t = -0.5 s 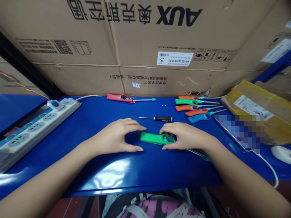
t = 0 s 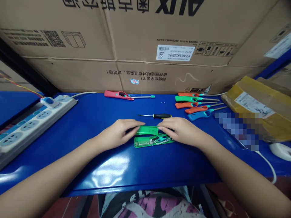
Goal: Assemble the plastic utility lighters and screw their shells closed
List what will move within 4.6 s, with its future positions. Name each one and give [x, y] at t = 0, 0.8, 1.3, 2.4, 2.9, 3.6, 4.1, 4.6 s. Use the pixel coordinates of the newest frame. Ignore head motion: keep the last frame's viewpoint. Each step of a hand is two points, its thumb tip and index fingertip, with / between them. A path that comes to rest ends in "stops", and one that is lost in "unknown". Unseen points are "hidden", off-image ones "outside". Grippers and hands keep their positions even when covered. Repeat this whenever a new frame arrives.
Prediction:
green lighter shell half (base): [152, 142] [150, 130] [149, 129] [150, 138] stops
green lighter shell half (cover): [150, 130] [148, 119] stops
teal lighter trigger: [162, 139] [160, 135] [159, 131] [160, 131] [158, 128] [166, 130] stops
clear lighter gas tank: [144, 144] hidden hidden [140, 127] stops
metal lighter nozzle with teal tip and wires: hidden hidden hidden [173, 125] [174, 124] [176, 122] [177, 121] [179, 123]
left hand: [139, 130]/[146, 124] [140, 131]/[145, 125] [141, 131]/[145, 124] [139, 128]/[139, 127] [140, 127]/[141, 124] stops
right hand: [159, 129]/[157, 129] [165, 129]/[163, 127] [163, 131]/[164, 127] [174, 125]/[174, 125] [163, 129]/[165, 131] [171, 127]/[172, 126] [173, 121]/[174, 121] [176, 125]/[177, 124]

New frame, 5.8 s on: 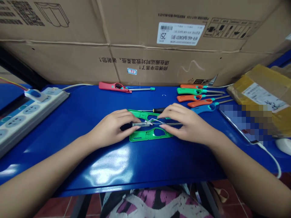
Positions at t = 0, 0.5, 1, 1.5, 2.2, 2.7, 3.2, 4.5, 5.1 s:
clear lighter gas tank: [140, 125] [143, 130] [144, 132] [140, 138] [142, 136] stops
metal lighter nozzle with teal tip and wires: [175, 124] [184, 125] [184, 125] [184, 125] [184, 125] [188, 124] [183, 121] [190, 120] [188, 123]
left hand: [139, 127]/[142, 124] [141, 133]/[146, 130] [138, 136]/[147, 137] [140, 142]/[145, 136] [139, 135]/[147, 132] [141, 141]/[146, 136] [142, 140]/[148, 136] [141, 139]/[148, 130] [141, 139]/[148, 132]
right hand: [162, 126]/[158, 121] [154, 134]/[151, 128] [150, 135]/[150, 134] [148, 140]/[147, 138] [153, 136]/[147, 132] [156, 127]/[157, 127] [155, 126]/[156, 129] [159, 131]/[157, 126] [158, 137]/[161, 138]

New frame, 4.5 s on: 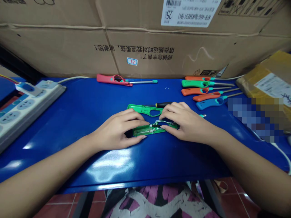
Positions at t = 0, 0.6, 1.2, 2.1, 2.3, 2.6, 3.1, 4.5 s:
green lighter shell half (base): [153, 130] [153, 130] [153, 130] [154, 130] [154, 130] [155, 130] [155, 131] [148, 124]
metal lighter nozzle with teal tip and wires: [200, 116] [199, 120] [187, 117] [208, 125] [200, 127] [188, 129] [172, 132] [176, 123]
left hand: [144, 136]/[150, 126] [143, 135]/[151, 128] [143, 135]/[151, 129] [143, 136]/[153, 125] [144, 136]/[156, 127] [144, 135]/[157, 129] [144, 135]/[155, 129] [135, 127]/[145, 124]
right hand: [163, 127]/[160, 122] [162, 134]/[165, 135] [164, 146]/[163, 144] [164, 126]/[164, 128] [163, 127]/[163, 129] [162, 127]/[161, 129] [168, 128]/[167, 130] [173, 123]/[171, 127]

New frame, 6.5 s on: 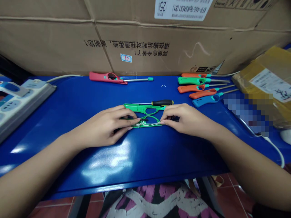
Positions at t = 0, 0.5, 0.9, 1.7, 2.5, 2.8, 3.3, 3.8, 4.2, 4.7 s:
green lighter shell half (base): [143, 123] [144, 123] [148, 124] [147, 126] [148, 128] [148, 128] stops
metal lighter nozzle with teal tip and wires: [172, 121] [173, 122] [190, 118] hidden hidden hidden [169, 129] stops
left hand: [131, 127]/[142, 124] [131, 128]/[144, 122] [142, 130]/[152, 122] [142, 131]/[150, 128] [139, 136]/[149, 131] [141, 135]/[151, 131] [147, 134]/[151, 132] stops
right hand: [162, 121]/[163, 125] [161, 122]/[161, 121] [156, 124]/[154, 126] [156, 125]/[156, 128] [157, 128]/[157, 131] [158, 129]/[157, 131] [159, 133]/[156, 132] [157, 133]/[155, 133] [157, 132]/[155, 134] [155, 132]/[154, 134]

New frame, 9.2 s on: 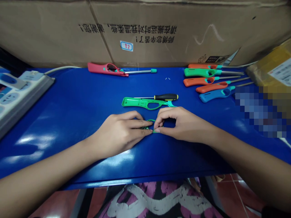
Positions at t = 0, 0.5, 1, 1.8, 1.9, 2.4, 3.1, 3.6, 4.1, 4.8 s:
right hand: [158, 129]/[156, 131] [164, 125]/[162, 126] [163, 124]/[159, 126] [163, 122]/[160, 126] [162, 122]/[160, 125] [161, 122]/[160, 127] [162, 123]/[157, 123] [162, 123]/[160, 126] stops

